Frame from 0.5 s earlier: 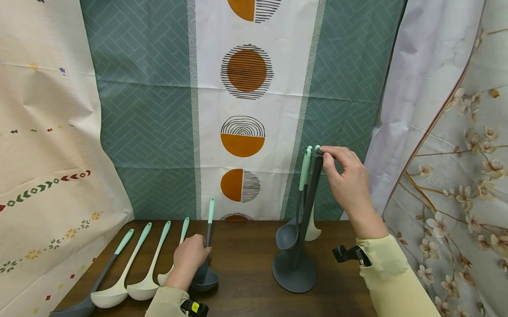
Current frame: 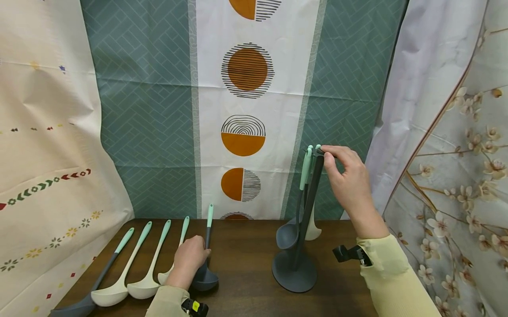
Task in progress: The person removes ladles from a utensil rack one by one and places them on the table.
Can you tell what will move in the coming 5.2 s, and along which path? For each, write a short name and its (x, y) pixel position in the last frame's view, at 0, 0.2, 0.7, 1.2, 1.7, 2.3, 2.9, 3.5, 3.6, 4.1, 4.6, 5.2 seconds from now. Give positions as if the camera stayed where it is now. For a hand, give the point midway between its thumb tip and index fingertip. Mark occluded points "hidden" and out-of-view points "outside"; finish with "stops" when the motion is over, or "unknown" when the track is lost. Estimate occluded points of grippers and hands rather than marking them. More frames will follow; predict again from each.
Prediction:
left hand: (204, 254) (203, 256) (202, 257) (202, 258) (202, 258) (203, 251) (218, 235) (239, 225) (244, 224) (267, 221) (279, 217) (289, 213)

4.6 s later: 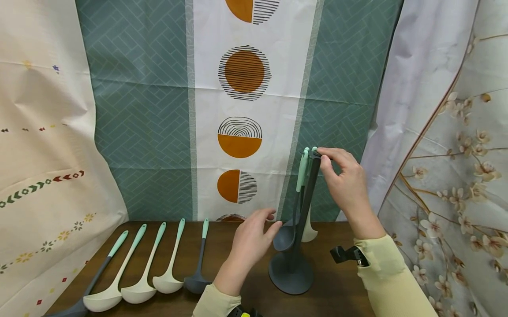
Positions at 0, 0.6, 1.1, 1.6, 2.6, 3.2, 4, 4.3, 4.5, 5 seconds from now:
dark gray ladle with mint handle: (296, 205) (296, 205) (296, 205) (296, 205) (295, 205) (292, 205) (287, 201) (284, 199) (283, 200) (266, 200)
left hand: (276, 219) (286, 214) (290, 213) (293, 212) (293, 219) (291, 220) (287, 216) (286, 214) (283, 216) (266, 217)

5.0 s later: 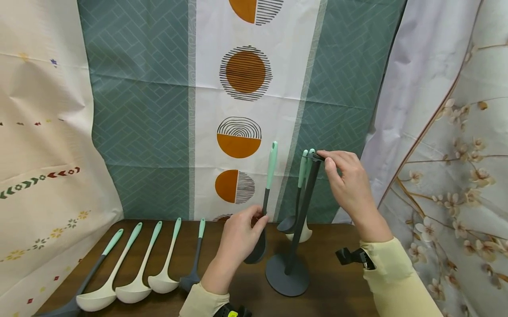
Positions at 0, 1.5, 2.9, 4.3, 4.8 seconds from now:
dark gray ladle with mint handle: (266, 201) (246, 206) (240, 226) (231, 244) (225, 248)
left hand: (265, 218) (244, 221) (235, 239) (226, 257) (221, 259)

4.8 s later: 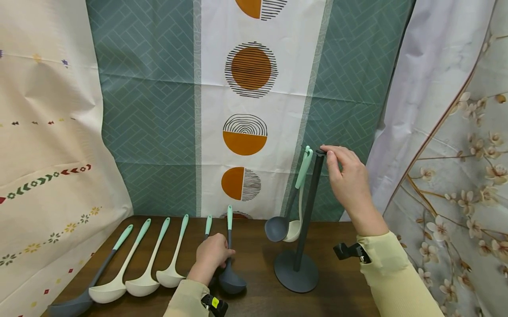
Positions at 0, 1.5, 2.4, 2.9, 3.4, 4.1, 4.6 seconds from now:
left hand: (228, 256) (224, 261) (244, 233) (264, 220) (279, 213) (282, 215) (286, 222)

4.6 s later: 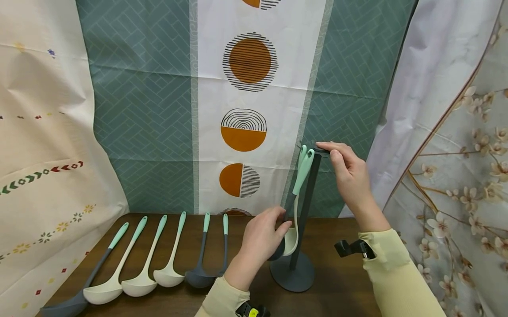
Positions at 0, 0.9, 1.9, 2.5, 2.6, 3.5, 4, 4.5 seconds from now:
dark gray ladle with mint handle: (291, 204) (290, 205) (288, 205) (285, 204) (284, 204) (283, 201) (278, 199) (273, 199)
left hand: (287, 220) (286, 224) (285, 222) (281, 222) (281, 222) (280, 220) (276, 220) (273, 220)
right hand: (323, 147) (322, 146) (321, 146) (321, 144) (321, 144) (326, 143) (328, 146) (333, 147)

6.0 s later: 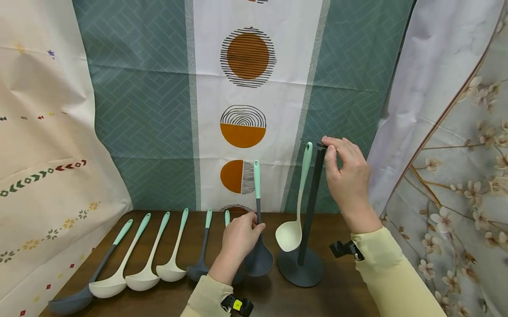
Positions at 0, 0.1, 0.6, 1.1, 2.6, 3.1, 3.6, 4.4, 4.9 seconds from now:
dark gray ladle with mint handle: (259, 214) (259, 216) (257, 225) (256, 229) (251, 237) (248, 239) (248, 242) stops
left hand: (260, 228) (259, 229) (258, 236) (256, 240) (250, 249) (248, 251) stops

